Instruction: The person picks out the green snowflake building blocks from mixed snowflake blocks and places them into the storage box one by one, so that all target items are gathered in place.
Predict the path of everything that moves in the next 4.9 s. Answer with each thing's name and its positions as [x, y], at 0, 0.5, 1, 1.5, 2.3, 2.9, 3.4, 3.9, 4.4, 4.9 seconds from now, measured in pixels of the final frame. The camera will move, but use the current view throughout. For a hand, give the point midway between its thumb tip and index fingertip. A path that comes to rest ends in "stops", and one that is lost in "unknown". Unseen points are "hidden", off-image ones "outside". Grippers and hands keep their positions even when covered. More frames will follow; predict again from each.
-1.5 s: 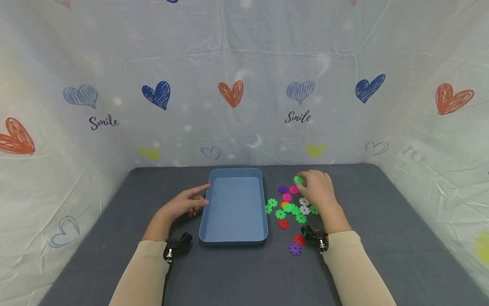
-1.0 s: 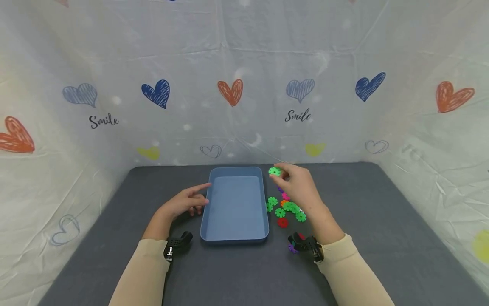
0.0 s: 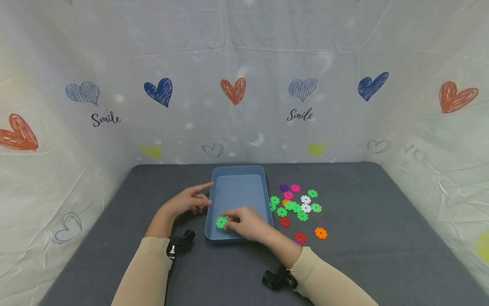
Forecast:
green snowflake block: [222, 223] [217, 234] stops
green snowflake block: [274, 200] [274, 200] [274, 200] [274, 200] [274, 200] [275, 197] [276, 179] [242, 187] [221, 212] [220, 224]
right hand: [220, 221] [217, 235] [222, 221] [258, 188] [272, 200] [271, 198] [273, 179] [242, 186] [220, 211] [219, 220]

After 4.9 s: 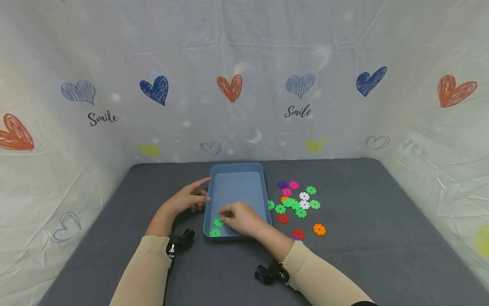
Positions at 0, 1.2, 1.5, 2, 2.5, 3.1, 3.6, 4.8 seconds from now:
green snowflake block: [271, 205] [271, 205] [271, 205] [271, 203] [274, 192] [250, 177] [223, 192] [216, 210]
right hand: [217, 218] [240, 190] [261, 183] [268, 206] [275, 194] [249, 178] [221, 193] [219, 200]

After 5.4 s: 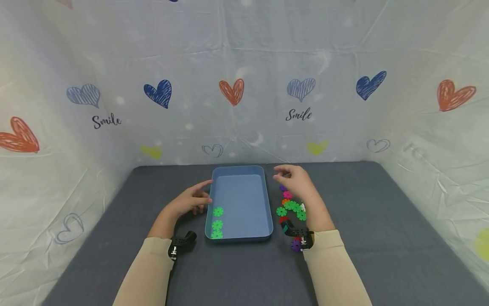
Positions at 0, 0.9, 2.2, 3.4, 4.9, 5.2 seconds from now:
green snowflake block: [312, 192] [311, 192] [284, 161] [222, 190] [218, 207] [219, 206]
right hand: [272, 174] [310, 193] [285, 159] [220, 189] [217, 204] [227, 197]

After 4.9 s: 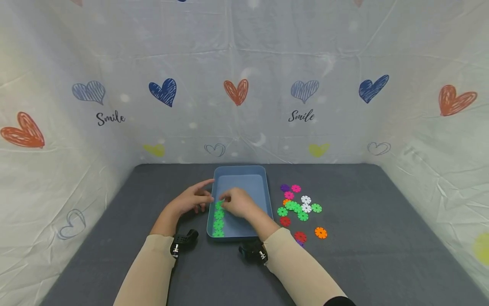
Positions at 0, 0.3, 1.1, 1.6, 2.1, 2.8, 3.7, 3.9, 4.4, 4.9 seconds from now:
green snowflake block: [316, 207] [316, 207] [316, 207] [316, 207] [315, 196] [275, 175] [224, 190] [221, 194] stops
right hand: [218, 202] [229, 196] [301, 188] [315, 209] [314, 195] [275, 174] [222, 191] [220, 193] [219, 194] [247, 189]

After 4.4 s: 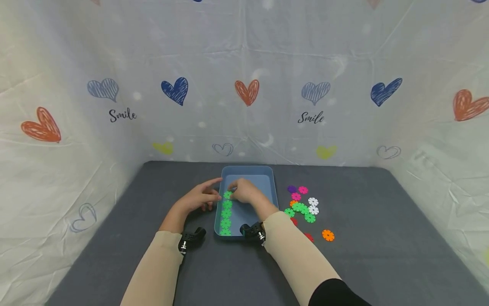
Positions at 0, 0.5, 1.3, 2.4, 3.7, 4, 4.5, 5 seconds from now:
green snowflake block: [290, 212] [290, 212] [289, 211] [255, 194] [237, 230] stops
green snowflake block: [298, 207] hidden hidden hidden hidden hidden [298, 205] [294, 191]
right hand: [227, 193] [256, 189] [288, 212] [255, 194] [257, 200] [279, 192] [296, 208] [292, 193]

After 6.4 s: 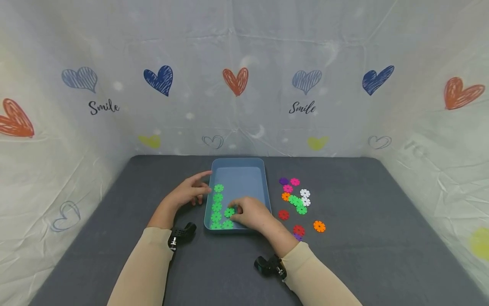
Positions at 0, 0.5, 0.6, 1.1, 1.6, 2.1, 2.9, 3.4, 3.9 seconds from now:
green snowflake block: [297, 202] [297, 202] [297, 202] [297, 202] [297, 202] [295, 197] [283, 177] [246, 177] [232, 199]
right hand: [226, 214] [229, 210] [232, 204] [268, 179] [293, 193] [295, 201] [281, 175] [245, 176] [230, 197]

